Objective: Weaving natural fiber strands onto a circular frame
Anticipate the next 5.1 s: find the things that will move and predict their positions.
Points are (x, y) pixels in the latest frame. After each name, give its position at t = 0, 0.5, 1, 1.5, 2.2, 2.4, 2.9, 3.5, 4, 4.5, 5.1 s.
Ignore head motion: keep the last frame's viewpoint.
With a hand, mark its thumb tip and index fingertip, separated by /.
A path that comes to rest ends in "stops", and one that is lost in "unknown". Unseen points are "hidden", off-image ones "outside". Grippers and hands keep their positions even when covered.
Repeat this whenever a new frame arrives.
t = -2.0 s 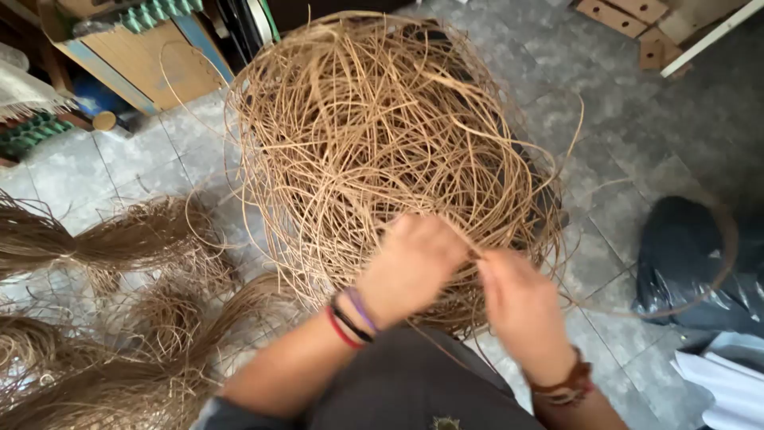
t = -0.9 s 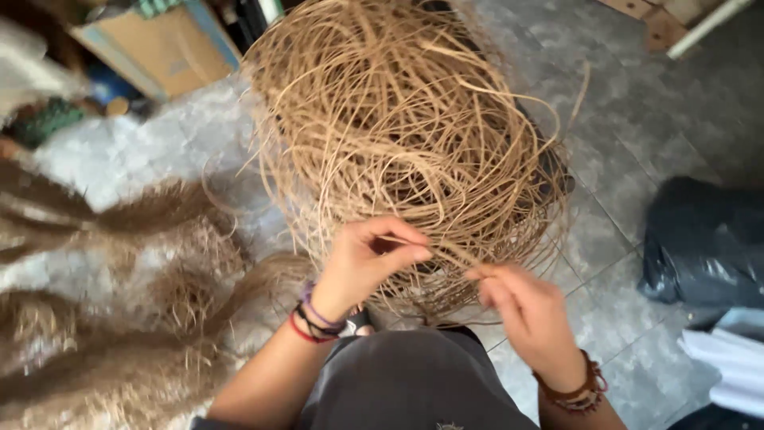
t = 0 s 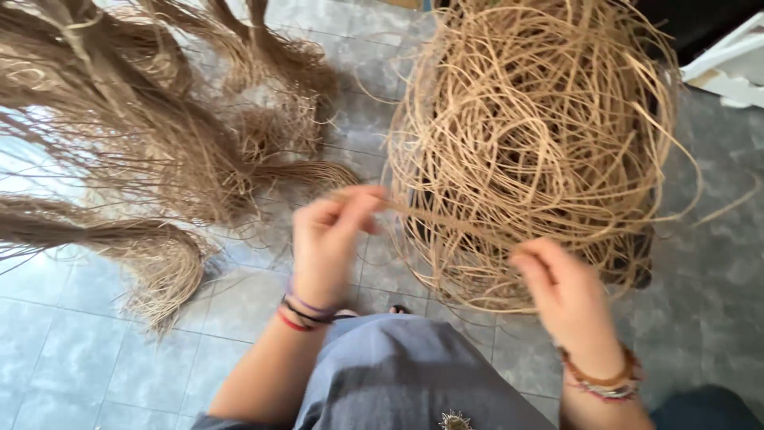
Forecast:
tan fiber strand: (448, 223) (309, 190) (224, 149) (150, 96) (136, 63) (137, 69) (108, 44) (123, 50) (36, 12) (43, 24) (104, 13)
left hand: (374, 199)/(383, 217) (247, 210)/(182, 166) (162, 171)/(176, 167) (110, 142)/(122, 137) (146, 75)/outside (113, 94)/(119, 86) (99, 68)/(98, 73) (83, 61)/(87, 53) (61, 34)/(70, 22) (73, 28)/(23, 18) (122, 50)/(130, 51)
right hand: (519, 262)/(511, 258) (342, 195)/(353, 200) (279, 148)/(277, 151) (192, 69)/(204, 75) (162, 89)/(171, 84) (160, 48)/(171, 53) (113, 20)/(122, 32) (158, 43)/(171, 43) outside (46, 3)/(52, 5) (104, 8)/outside

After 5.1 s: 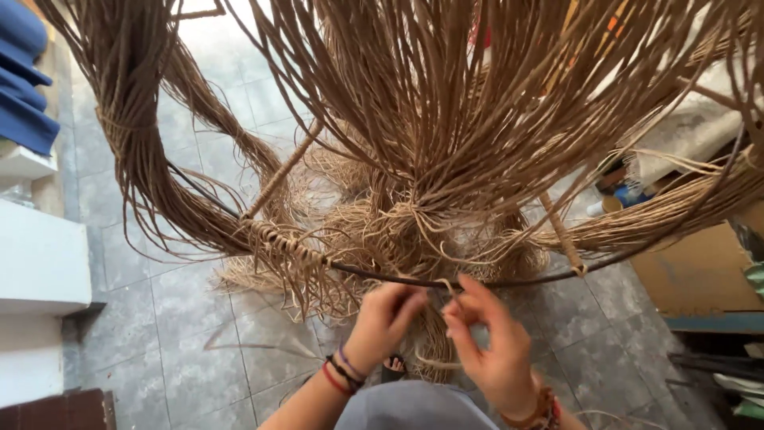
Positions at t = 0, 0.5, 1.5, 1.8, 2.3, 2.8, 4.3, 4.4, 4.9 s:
tan fiber strand: (444, 289) (450, 299) (416, 303) (414, 302) (417, 302) (406, 289) (403, 300) (402, 300) (381, 294)
left hand: (422, 297)/(425, 297) (439, 358)/(436, 342) (415, 358)/(399, 347) (396, 358)/(397, 373) (390, 336)/(385, 343) (420, 325)/(440, 302) (370, 341)/(360, 340) (405, 344)/(402, 320) (365, 352)/(386, 305)
right hand: (449, 320)/(467, 279) (432, 355)/(455, 344) (429, 322)/(423, 322) (440, 310)/(437, 311) (430, 314)/(427, 307) (427, 313)/(415, 293) (415, 314)/(402, 295) (419, 318)/(404, 296) (397, 335)/(388, 316)

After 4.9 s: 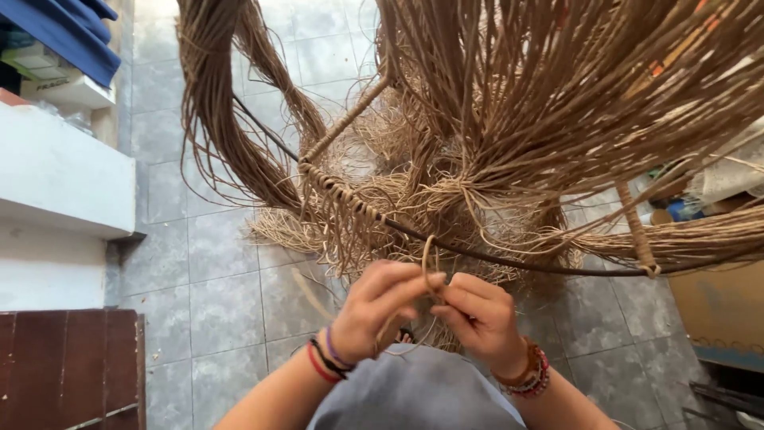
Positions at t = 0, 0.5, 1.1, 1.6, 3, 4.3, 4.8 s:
tan fiber strand: (429, 265) (406, 252) (396, 252) (395, 253) (426, 248) hidden hidden
left hand: (409, 317)/(434, 276) (352, 237)/(385, 255) (333, 149)/(341, 196) (370, 313)/(388, 293) (427, 253)/(442, 237) (469, 393)/(491, 388) outside
right hand: (437, 309)/(429, 289) (429, 280)/(417, 274) (417, 271)/(407, 277) (407, 266)/(373, 249) (461, 236)/(469, 256) outside/(480, 412) outside

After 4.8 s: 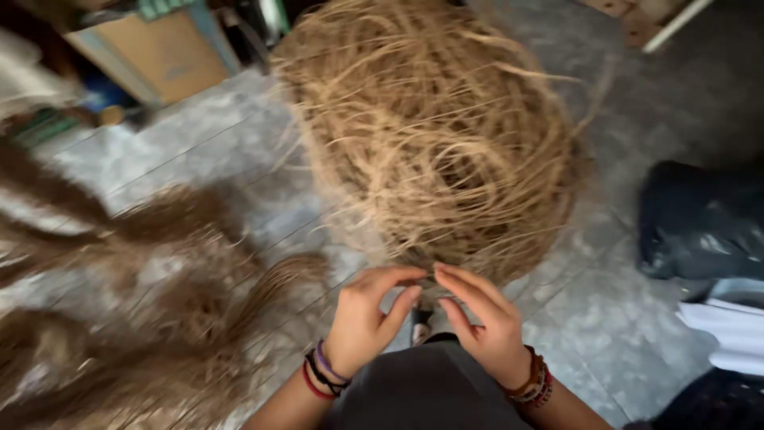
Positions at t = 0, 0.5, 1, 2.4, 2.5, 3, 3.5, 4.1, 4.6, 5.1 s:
tan fiber strand: hidden hidden (505, 210) (530, 180) (538, 196) (547, 170) (552, 115) (524, 114) (538, 189) (595, 216)
left hand: (417, 291)/(423, 276) (526, 146)/(545, 200) (500, 216)/(503, 220) (524, 185)/(528, 175) (548, 189)/(536, 197) (534, 165)/(532, 170) (516, 113)/(520, 119) (465, 122)/(472, 118) (523, 176)/(569, 139) (545, 205)/(536, 208)
right hand: (441, 300)/(436, 273) (577, 209)/(516, 228) (520, 216)/(499, 206) (557, 212)/(582, 174) (529, 211)/(533, 202) (550, 182)/(571, 157) (524, 186)/(522, 179) (564, 198)/(552, 206) (543, 204)/(542, 208) (666, 230)/(673, 263)

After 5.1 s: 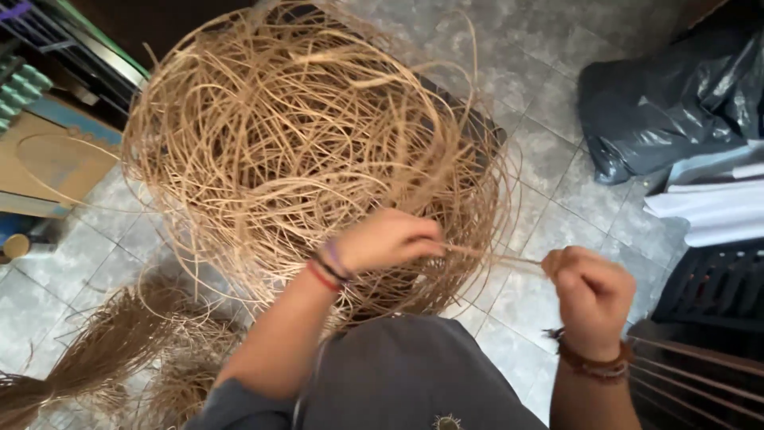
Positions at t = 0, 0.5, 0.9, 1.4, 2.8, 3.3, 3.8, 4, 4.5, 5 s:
tan fiber strand: (489, 256) (471, 231) (463, 231) (481, 218) (485, 228) (470, 260) (436, 267) (405, 248) (374, 237) (383, 253)
left hand: (440, 253)/(436, 253) (465, 237)/(472, 225) (411, 249)/(394, 225) (403, 216)/(398, 227) (414, 223)/(447, 211) (465, 258)/(464, 251) (416, 209)/(429, 201) (410, 227)/(432, 227) (347, 258)/(364, 234) (386, 271)/(379, 258)
right hand: (557, 264)/(575, 297) (474, 240)/(472, 221) (519, 236)/(518, 230) (572, 235)/(571, 232) (524, 244)/(520, 251) (480, 267)/(474, 269) (502, 270)/(485, 271) (450, 235)/(437, 203) (394, 238)/(397, 234) (388, 255)/(393, 252)

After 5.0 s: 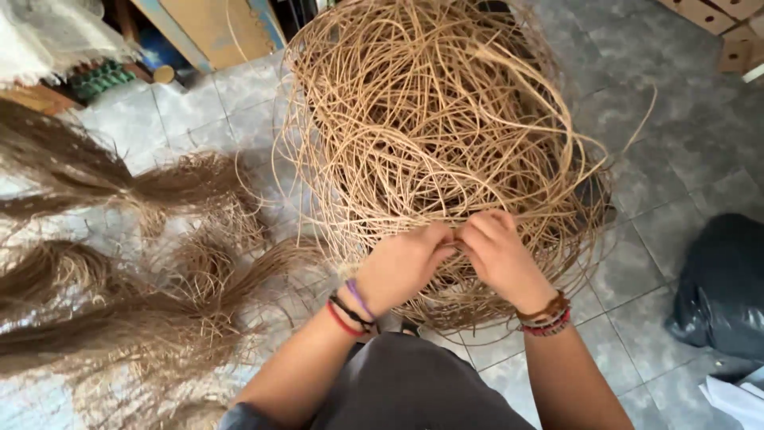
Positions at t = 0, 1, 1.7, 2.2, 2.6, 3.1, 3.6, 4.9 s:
tan fiber strand: (454, 236) (453, 216) (454, 220) (448, 217) (429, 221) (438, 215) (438, 214) (262, 370)
left hand: (450, 250)/(449, 237) (437, 215)/(434, 228) (436, 224)/(434, 231) (428, 222)/(428, 227) (406, 231)/(403, 227) (417, 220)/(420, 225) (416, 223)/(417, 226) (240, 419)/(242, 424)
right hand: (455, 242)/(460, 243) (503, 207)/(498, 206) (489, 217)/(492, 216) (493, 213)/(497, 213) (503, 209)/(503, 208) (500, 209)/(500, 207) (503, 208)/(507, 210) (331, 275)/(328, 268)

